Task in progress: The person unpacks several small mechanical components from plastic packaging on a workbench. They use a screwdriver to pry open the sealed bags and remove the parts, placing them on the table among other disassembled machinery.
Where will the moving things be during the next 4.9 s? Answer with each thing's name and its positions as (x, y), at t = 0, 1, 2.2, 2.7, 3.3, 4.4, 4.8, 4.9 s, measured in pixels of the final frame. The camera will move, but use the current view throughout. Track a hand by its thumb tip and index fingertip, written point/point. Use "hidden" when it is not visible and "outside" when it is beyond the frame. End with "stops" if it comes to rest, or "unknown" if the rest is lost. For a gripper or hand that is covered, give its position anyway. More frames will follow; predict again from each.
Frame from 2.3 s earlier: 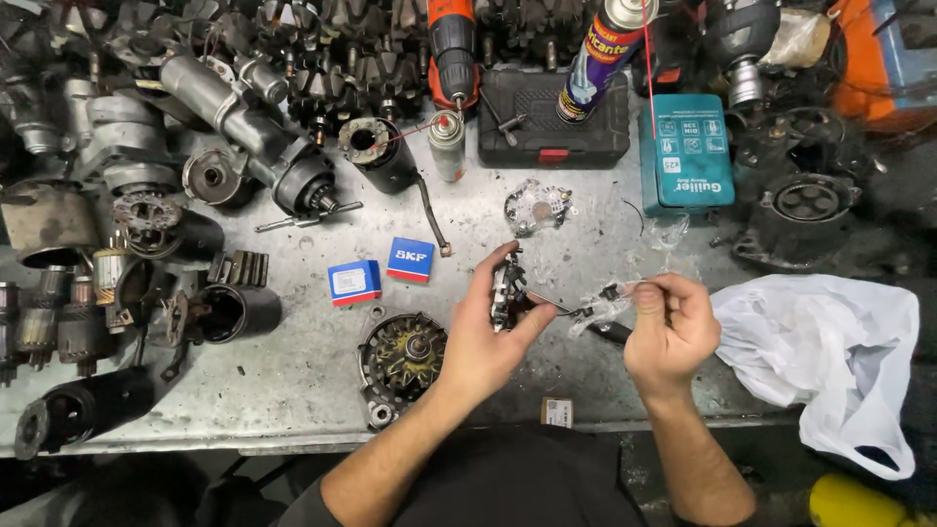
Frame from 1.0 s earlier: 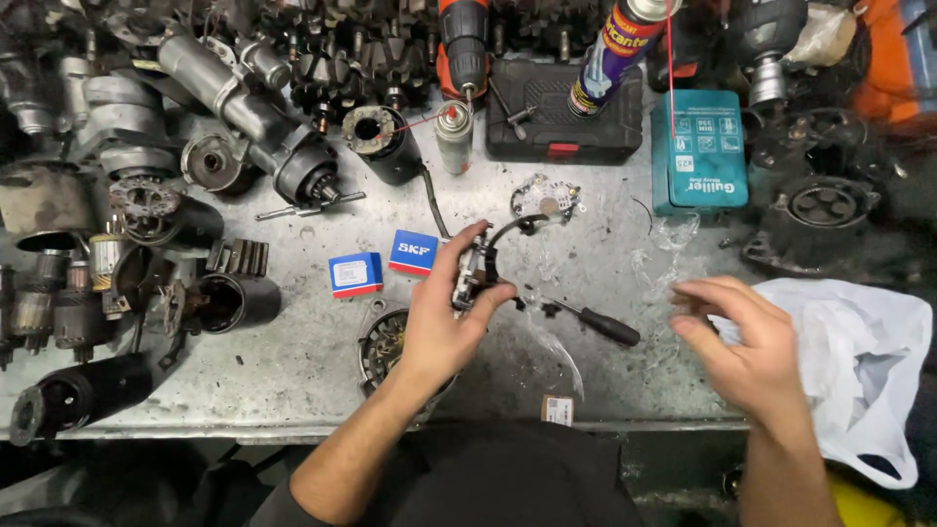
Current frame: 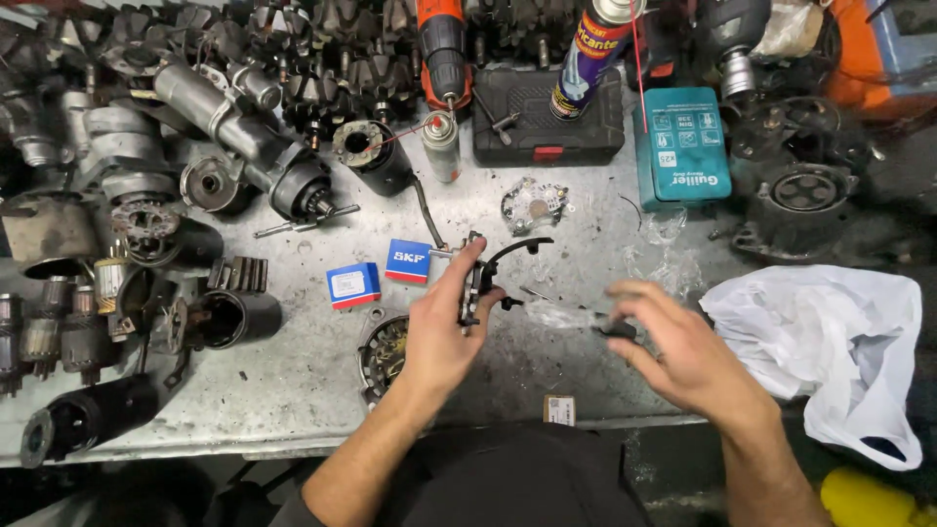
small perforated metal rectifier plate: (471, 284) (379, 366) (229, 431) (257, 429) (337, 419) (574, 304) (564, 275) (555, 270)
curved black plastic strip: (505, 253) (507, 333) (511, 304) (513, 265) stops
clear plastic wrapper: (559, 313) (603, 512) hidden hidden hidden hidden hidden hidden
left hand: (497, 293)/(478, 239) (469, 334)/(440, 269) (357, 368)/(356, 279) (356, 389)/(387, 310) (379, 380)/(386, 331) (358, 383)/(365, 364) (359, 394)/(345, 368) (357, 400)/(339, 373)
right hand: (608, 349)/(615, 317) (517, 356)/(561, 258) (498, 251)/(496, 239) (430, 314)/(428, 293) (484, 358)/(478, 341) (617, 286)/(616, 270) (597, 255)/(614, 232) (585, 250)/(602, 224)

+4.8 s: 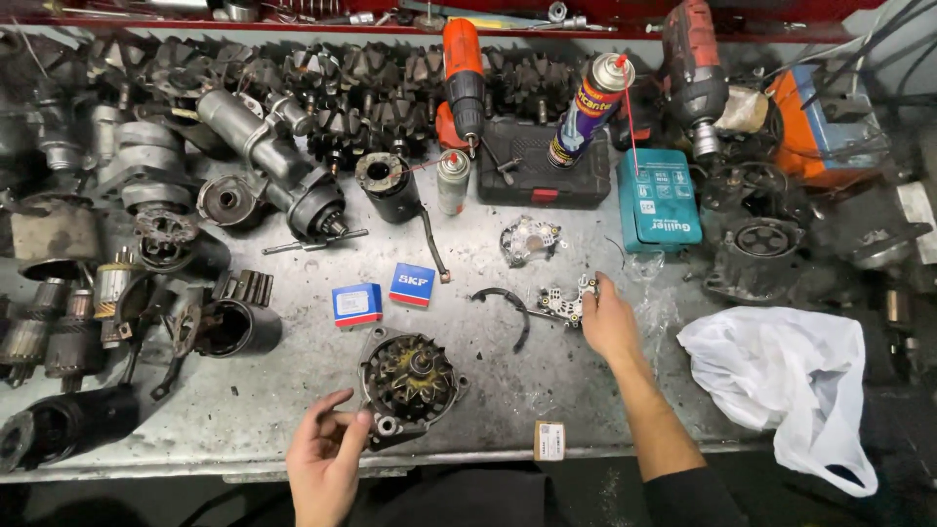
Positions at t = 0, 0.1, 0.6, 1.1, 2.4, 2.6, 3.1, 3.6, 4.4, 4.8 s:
small perforated metal rectifier plate: (565, 303) (558, 298) (554, 325) stops
larger metal rectifier with black rim and label: (531, 240) (531, 240) (521, 227) (521, 234) (429, 400) (427, 401) (441, 376) (451, 380) (472, 401) (483, 421)
black-handled screwdriver: (562, 348) (562, 348) (562, 348) (562, 348) (562, 348) (581, 334) (635, 470) (548, 472) (487, 474) (494, 482)
clear plastic shrink wrap: (531, 240) (531, 240) (521, 227) (521, 234) (429, 400) (427, 401) (441, 376) (451, 380) (472, 401) (483, 421)
left hand: (363, 418)/(350, 392) (361, 424)/(343, 397) (370, 428)/(352, 403) (408, 406)/(403, 381) (408, 360)/(436, 369) (407, 372)/(425, 363) (428, 356)/(446, 346) (429, 355)/(463, 340) (477, 449)/(478, 366) (488, 469)/(484, 389)
right hand: (588, 293)/(602, 274) (577, 288)/(591, 266) (510, 246)/(525, 236) (534, 251)/(538, 249) (568, 353)/(576, 329) (591, 354)/(602, 329) (655, 496)/(634, 453) (557, 487)/(555, 443) (475, 481)/(482, 470) (474, 490)/(474, 458)

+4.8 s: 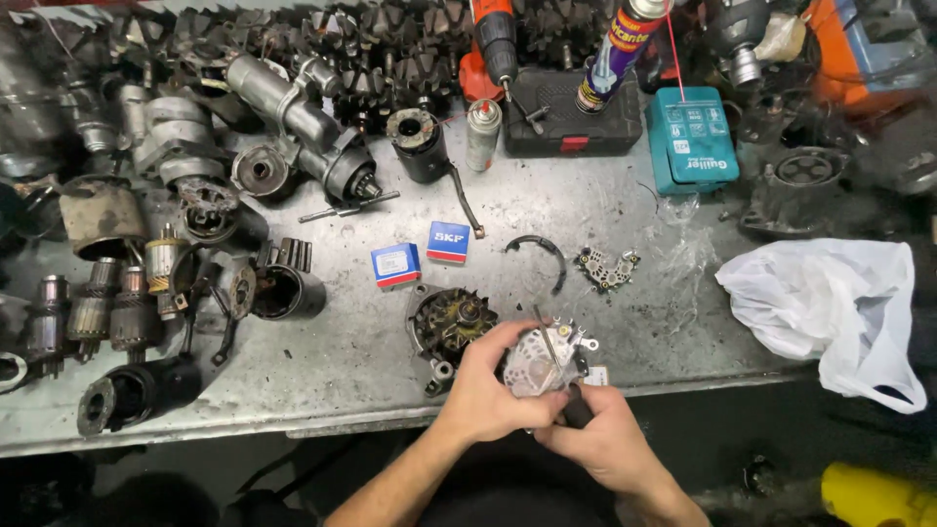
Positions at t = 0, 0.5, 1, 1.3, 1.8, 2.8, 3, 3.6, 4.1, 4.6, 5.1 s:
larger metal rectifier with black rim and label: (546, 359) (575, 400) (377, 298) (437, 301) (487, 305) (485, 307) (485, 325) (475, 346) (488, 377) (549, 361) (543, 364)
black-handled screwdriver: (574, 405) (619, 455) (652, 348) (667, 300) (609, 334) stops
clear plastic shrink wrap: (546, 359) (575, 400) (377, 298) (437, 301) (487, 305) (485, 307) (485, 325) (475, 346) (491, 383) (546, 361) (540, 364)
left hand: (560, 400)/(548, 327) (574, 453)/(585, 358) (375, 327)/(384, 263) (435, 326)/(438, 264) (523, 344)/(465, 261) (492, 311)/(490, 291) (487, 321)/(487, 280) (486, 346)/(485, 307) (504, 369)/(493, 336) (535, 390)/(524, 348) (532, 386)/(515, 375)
right hand: (539, 425)/(537, 397) (586, 505)/(613, 491) (858, 426)/(870, 445) (657, 304)/(674, 303) (542, 333)/(534, 312) (506, 339)/(513, 312) (504, 341)/(510, 330) (491, 365)/(495, 346) (503, 443)/(497, 384) (558, 403)/(536, 326) (543, 406)/(537, 349)

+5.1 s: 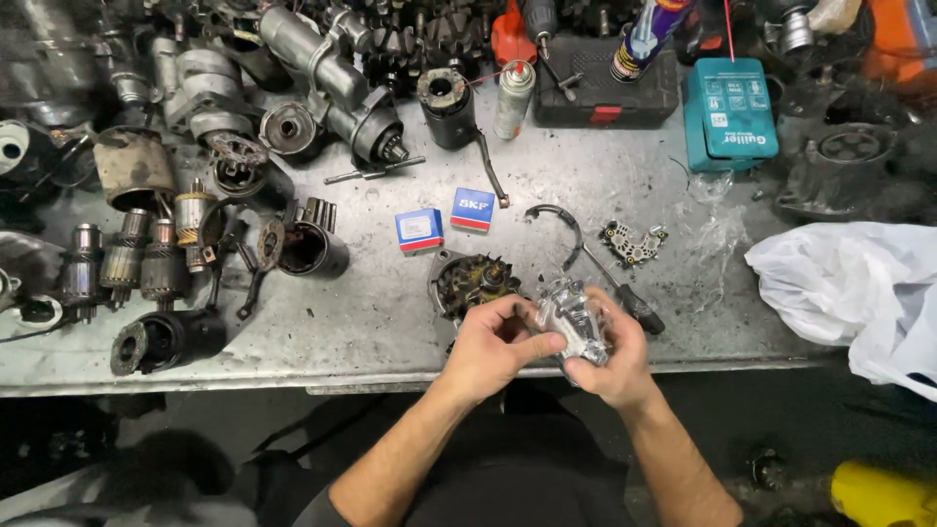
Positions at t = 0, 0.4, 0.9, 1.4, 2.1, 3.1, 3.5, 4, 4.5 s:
larger metal rectifier with black rim and label: (571, 322) (565, 336) (561, 327) (547, 342) (580, 347) (562, 332) (565, 324) (572, 333) (554, 369)
clear plastic shrink wrap: (568, 322) (560, 336) (555, 326) (547, 339) (562, 343) (552, 327) (555, 321) (559, 328) (544, 365)
left hand: (559, 343)/(542, 333) (539, 354)/(527, 346) (534, 326)/(529, 332) (561, 360)/(554, 343) (556, 343)/(531, 332) (532, 306)/(527, 304) (545, 299)/(539, 302) (538, 294)/(542, 302) (521, 356)/(523, 343)
right hand: (570, 362)/(565, 308) (560, 372)/(568, 331) (540, 356)/(562, 329) (532, 374)/(559, 341) (552, 383)/(598, 311) (567, 350)/(580, 331) (565, 346)/(585, 327) (579, 354)/(591, 331) (554, 390)/(555, 366)

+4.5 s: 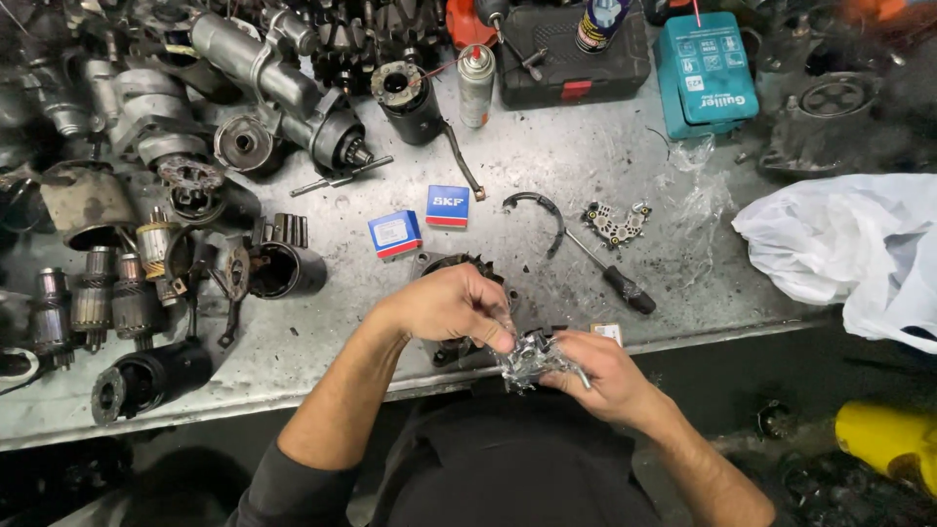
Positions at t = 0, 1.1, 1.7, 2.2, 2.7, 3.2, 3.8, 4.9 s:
larger metal rectifier with black rim and label: (542, 360) (586, 286) (561, 279) (514, 256) (560, 268) (480, 232) (519, 225) (585, 278)
clear plastic shrink wrap: (530, 359) (570, 311) (516, 346) (533, 288) (559, 305) (557, 342) hidden hidden
left hand: (505, 355)/(506, 339) (564, 353)/(555, 333) (559, 300)/(557, 284) (494, 244)/(517, 247) (550, 288)/(549, 271) (439, 221)/(464, 217) (490, 227)/(510, 227) (549, 251)/(538, 243)
right hand: (543, 382)/(543, 357) (585, 306)/(582, 298) (549, 317)/(574, 266) (561, 332)/(557, 326) (564, 292)/(557, 296) (568, 323)/(595, 339) (588, 328)/(600, 278) (602, 279)/(593, 271)

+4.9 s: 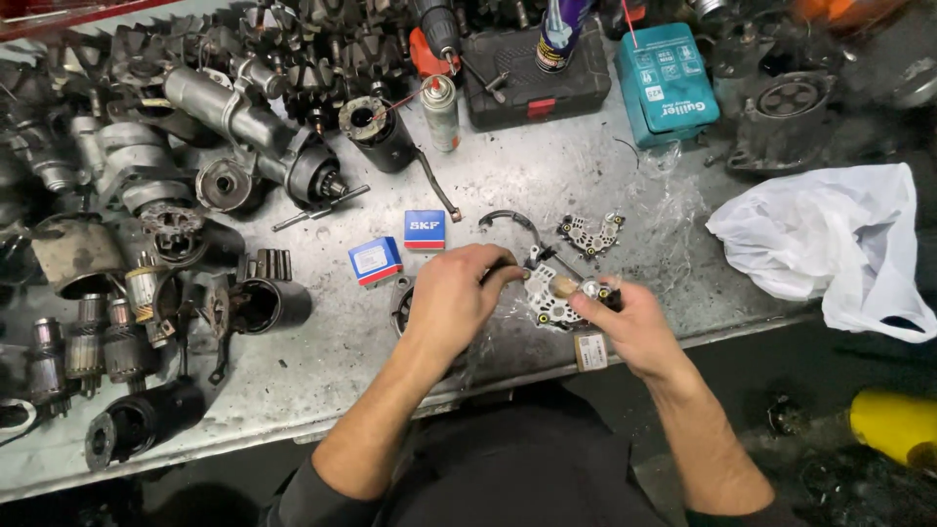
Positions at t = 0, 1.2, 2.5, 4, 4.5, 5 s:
larger metal rectifier with black rim and label: (564, 294) (558, 304) (638, 347) (590, 133) (608, 135) (608, 135)
torn clear plastic scrap: (512, 297) (516, 263) (471, 187) (423, 228) stops
crumpled clear plastic film: hidden hidden hidden (503, 239) (515, 227) (527, 214)
left hand: (519, 274)/(508, 267) (494, 273)/(498, 253) (482, 183)/(463, 191) (515, 377)/(501, 353) (547, 226)/(549, 217) (538, 191)/(538, 189)
right hand: (580, 295)/(572, 286) (574, 322)/(581, 311) (635, 365)/(637, 334) (615, 153)/(592, 120) (599, 200)/(600, 194) (618, 199)/(627, 173)

